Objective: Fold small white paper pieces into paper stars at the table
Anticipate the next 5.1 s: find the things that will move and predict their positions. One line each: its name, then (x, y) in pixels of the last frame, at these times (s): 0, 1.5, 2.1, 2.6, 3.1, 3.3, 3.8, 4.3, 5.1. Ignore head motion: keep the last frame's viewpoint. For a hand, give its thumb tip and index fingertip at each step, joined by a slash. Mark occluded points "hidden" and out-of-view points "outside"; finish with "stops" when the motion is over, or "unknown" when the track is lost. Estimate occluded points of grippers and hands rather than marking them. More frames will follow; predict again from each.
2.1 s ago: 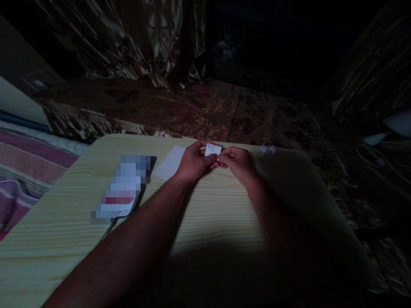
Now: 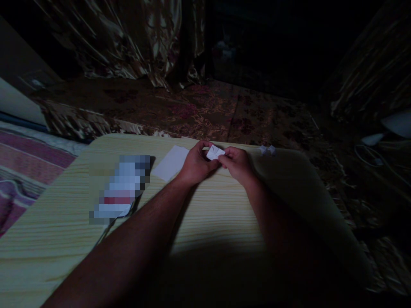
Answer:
left hand: (222, 163)/(215, 148) (224, 164)/(216, 150) (222, 162)/(217, 154) (220, 161)/(216, 153) (219, 161)/(215, 153) (218, 160)/(215, 153) (219, 161)/(217, 155) (218, 157)/(215, 158) (218, 159)/(215, 150)

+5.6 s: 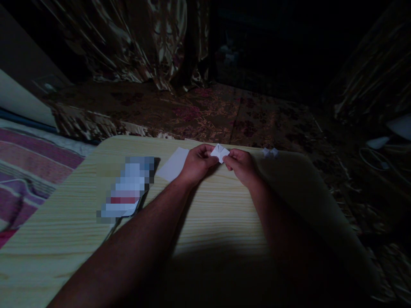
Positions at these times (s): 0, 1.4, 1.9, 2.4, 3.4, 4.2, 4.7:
small folded white paper: (220, 152) (216, 153) (215, 154) (215, 156) (216, 167) (220, 171) (221, 171)
left hand: (220, 160)/(218, 152) (221, 159)/(217, 151) (220, 157)/(216, 149) (218, 158)/(216, 150) (221, 160)/(218, 157) (224, 165)/(221, 159) (223, 169)/(221, 156)
right hand: (224, 158)/(228, 163) (222, 160)/(224, 161) (222, 159)/(224, 160) (220, 159)/(223, 156) (222, 162)/(222, 161) stops

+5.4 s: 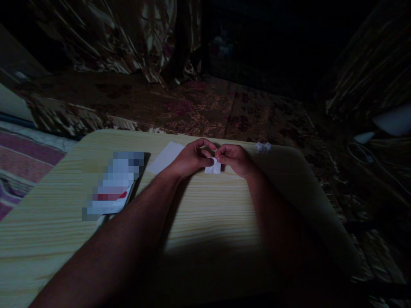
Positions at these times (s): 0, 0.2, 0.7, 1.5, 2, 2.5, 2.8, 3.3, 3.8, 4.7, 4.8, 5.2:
small folded white paper: (214, 166) (214, 166) (214, 167) (215, 166) (215, 166) (215, 166) (215, 164) (210, 154) (211, 147) stops
left hand: (216, 164)/(215, 150) (216, 164)/(214, 149) (217, 165)/(214, 149) (217, 164)/(213, 150) (217, 164)/(213, 150) (219, 165)/(214, 151) (220, 162)/(214, 147) (219, 159)/(211, 145) (219, 156)/(215, 151) (218, 153)/(215, 151) stops
right hand: (216, 158)/(217, 158) (216, 159)/(216, 158) (215, 158)/(217, 158) (213, 156)/(216, 156) (213, 157)/(215, 156) (214, 157)/(216, 154) (215, 155)/(217, 152) (216, 154)/(217, 150) (218, 153)/(221, 145) stops

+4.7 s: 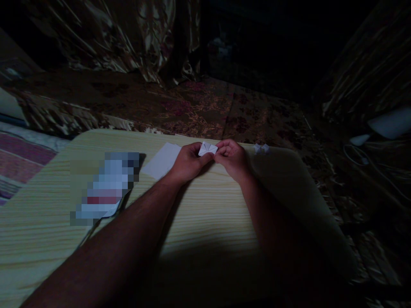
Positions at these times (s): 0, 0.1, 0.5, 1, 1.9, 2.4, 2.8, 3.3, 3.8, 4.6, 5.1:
left hand: (215, 155)/(212, 153) (214, 155)/(212, 154) (213, 155)/(212, 153) (214, 156)/(213, 152) (217, 157)/(212, 158) (216, 160)/(211, 162) (215, 160)/(213, 159) (215, 161)/(213, 161) (216, 160)/(215, 158) (211, 153)/(207, 156) (211, 155)/(208, 155)
right hand: (213, 156)/(218, 148) (213, 157)/(218, 148) (213, 157)/(217, 148) (216, 155)/(219, 147) (214, 152)/(217, 154) (213, 156)/(212, 154) (212, 155)/(211, 154) (212, 155)/(210, 153) (211, 155)/(212, 154) (209, 156)/(213, 159) (213, 153)/(215, 155)

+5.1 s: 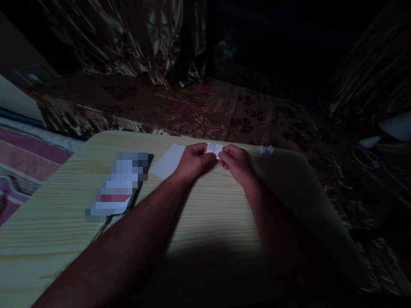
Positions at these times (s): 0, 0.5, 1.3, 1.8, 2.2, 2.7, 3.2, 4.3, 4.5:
left hand: (217, 156)/(214, 156) (214, 151)/(207, 152) (217, 155)/(212, 157) stops

